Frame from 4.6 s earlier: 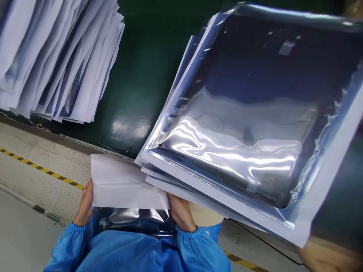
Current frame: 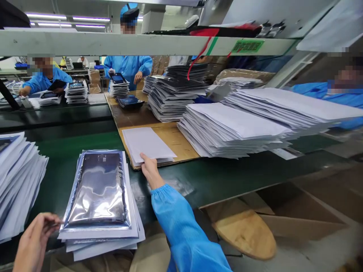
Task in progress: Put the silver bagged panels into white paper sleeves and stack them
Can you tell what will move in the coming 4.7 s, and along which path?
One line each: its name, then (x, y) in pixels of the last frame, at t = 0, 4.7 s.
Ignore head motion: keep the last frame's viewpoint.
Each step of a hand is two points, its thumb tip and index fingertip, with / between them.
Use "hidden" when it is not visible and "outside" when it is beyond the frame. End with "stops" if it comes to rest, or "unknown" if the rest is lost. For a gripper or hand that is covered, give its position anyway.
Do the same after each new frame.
white paper sleeve: (147, 144) (139, 162)
silver bagged panel: (99, 189) outside
left hand: (45, 214)/(52, 220) outside
right hand: (146, 147)/(145, 147) outside

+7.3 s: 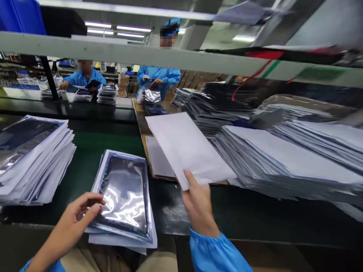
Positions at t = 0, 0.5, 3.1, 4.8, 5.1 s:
white paper sleeve: (187, 147) (176, 162) stops
white paper sleeve: hidden hidden (122, 182) (120, 188) (111, 195)
left hand: (98, 202)/(101, 199) (93, 198)/(90, 203) (107, 164)/(105, 159) (92, 242)/(95, 254) outside
right hand: (182, 167)/(188, 165) (162, 190)/(161, 187) unknown

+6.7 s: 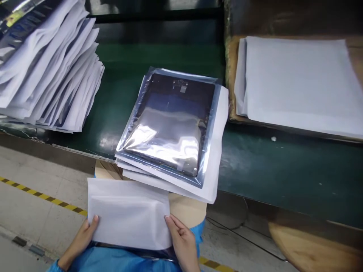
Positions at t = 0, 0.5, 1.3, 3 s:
white paper sleeve: (129, 214) (119, 209) (114, 195) outside
left hand: (100, 215)/(103, 217) (92, 223)/(94, 218) (92, 202)/(90, 201) (126, 152)/(120, 143)
right hand: (165, 216)/(161, 213) (152, 222)/(153, 203) (151, 209)/(146, 200) outside

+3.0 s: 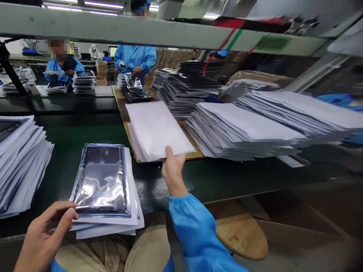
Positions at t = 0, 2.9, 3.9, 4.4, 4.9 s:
white paper sleeve: (158, 130) (159, 147) stops
silver bagged panel: (102, 180) hidden (141, 222) (149, 218) outside
white paper sleeve: hidden (99, 186) (97, 192) (105, 190) outside
left hand: (75, 215)/(73, 210) (85, 240)/(84, 237) (82, 271)/(87, 271) outside unknown

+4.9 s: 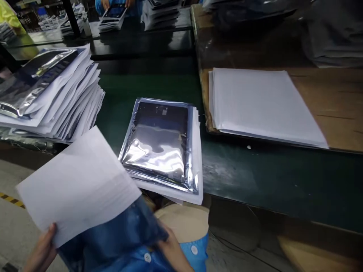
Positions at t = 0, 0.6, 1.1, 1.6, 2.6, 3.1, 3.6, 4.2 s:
silver bagged panel: (113, 234) (118, 229) (118, 249) (112, 242) hidden hidden hidden hidden
white paper sleeve: (79, 185) (110, 191) (116, 214) (109, 216) (62, 228) (316, 66) (259, 92) (259, 92)
silver bagged panel: (160, 144) (160, 144) (160, 144) (160, 144) (160, 144) (160, 144) (160, 144) (155, 131)
right hand: (146, 232)/(143, 223) (148, 196)/(145, 197) (152, 223)/(154, 217) (136, 223)/(139, 215) (95, 254)/(97, 231) (362, 98)/outside (274, 116)/(268, 114) (187, 151)/(188, 141)

